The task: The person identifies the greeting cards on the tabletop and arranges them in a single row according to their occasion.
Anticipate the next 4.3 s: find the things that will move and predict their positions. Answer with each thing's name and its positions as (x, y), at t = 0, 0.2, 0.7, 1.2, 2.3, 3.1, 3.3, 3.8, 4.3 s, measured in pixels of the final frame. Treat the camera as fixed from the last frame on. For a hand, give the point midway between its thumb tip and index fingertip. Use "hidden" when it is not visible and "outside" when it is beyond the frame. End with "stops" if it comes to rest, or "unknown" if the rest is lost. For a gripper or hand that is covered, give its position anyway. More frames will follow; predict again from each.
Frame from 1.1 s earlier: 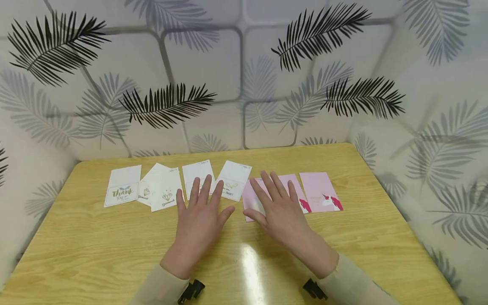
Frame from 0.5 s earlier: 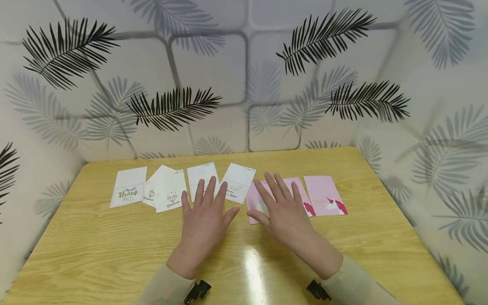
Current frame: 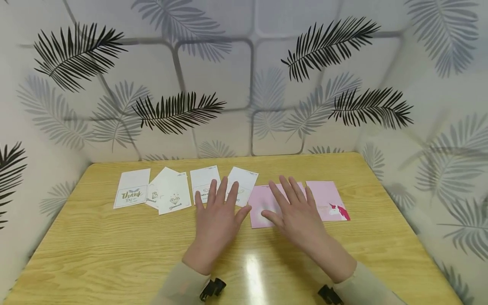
right hand: (267, 194) (273, 193) (289, 193) (305, 192) (330, 194) (334, 200) (334, 202) (334, 207) (336, 208)

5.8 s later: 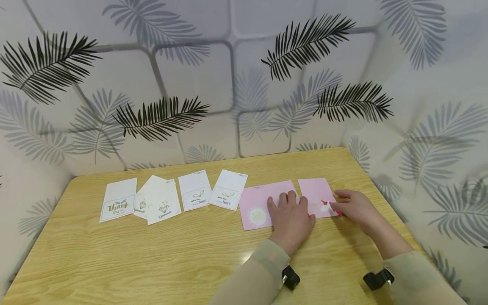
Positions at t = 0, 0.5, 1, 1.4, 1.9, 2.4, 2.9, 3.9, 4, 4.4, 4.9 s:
pink unicorn greeting card: (317, 197) (321, 196) (331, 185) (333, 180) (334, 175) stops
left hand: (304, 203) (308, 201) (317, 198) (321, 196) (326, 191) (328, 193) (328, 194) (329, 194) (329, 194) (329, 190) (309, 192)
right hand: (328, 194) (330, 191) (339, 184) (340, 180) (342, 175) (340, 177) (340, 180) (340, 180) (340, 180) (342, 177) (335, 178)

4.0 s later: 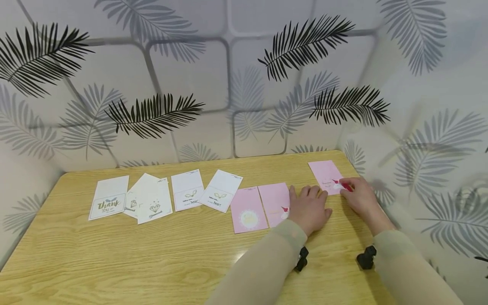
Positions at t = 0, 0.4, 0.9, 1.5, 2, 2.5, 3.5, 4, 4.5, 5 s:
left hand: (324, 197) (324, 193) (304, 195) (269, 200) (264, 207) (265, 212) (266, 212) (266, 212) (266, 205) (274, 200)
right hand: (336, 183) (337, 180) (330, 181) (306, 190) (295, 194) (294, 197) (292, 199) (290, 200) (293, 197) (298, 191)

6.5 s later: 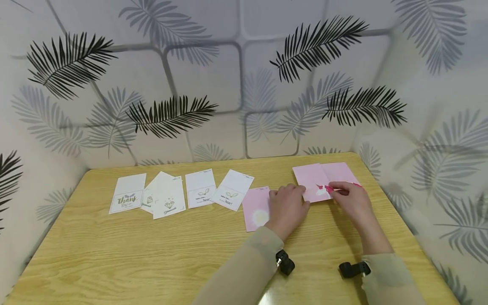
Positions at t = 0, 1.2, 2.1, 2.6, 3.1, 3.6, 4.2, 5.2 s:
left hand: (304, 192) (305, 191) (307, 191) (307, 192) (306, 190) (297, 183) (263, 187) (247, 208)
right hand: (324, 185) (324, 188) (323, 191) (323, 191) (325, 188) (330, 179) (305, 182) (274, 195)

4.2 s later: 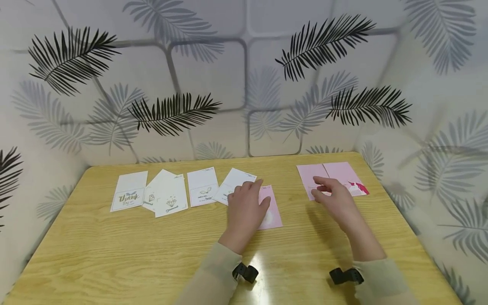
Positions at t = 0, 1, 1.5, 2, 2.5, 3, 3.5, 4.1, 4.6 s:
pink greeting card with white circle: (270, 208) (270, 208) (263, 207) (263, 206) (262, 206) (266, 206) (275, 202) (279, 191) (286, 185)
left hand: (266, 186) (250, 207) (250, 208) (250, 209) (250, 209) (251, 207) (258, 207) (270, 200) (277, 196)
right hand: (308, 182) (277, 194) (274, 196) (275, 195) (274, 198) (277, 202) (286, 199) (292, 191) (299, 187)

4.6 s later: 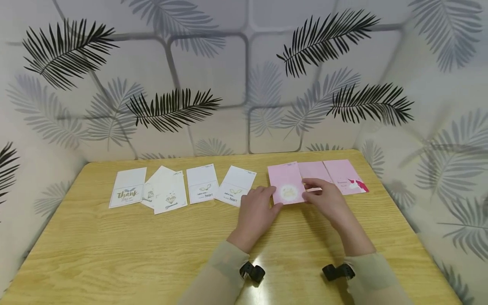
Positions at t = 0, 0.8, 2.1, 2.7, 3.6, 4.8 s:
left hand: (277, 194) (279, 190) (280, 189) (280, 190) (280, 188) (223, 184)
right hand: (299, 185) (298, 190) (296, 191) (297, 191) (299, 188) (264, 183)

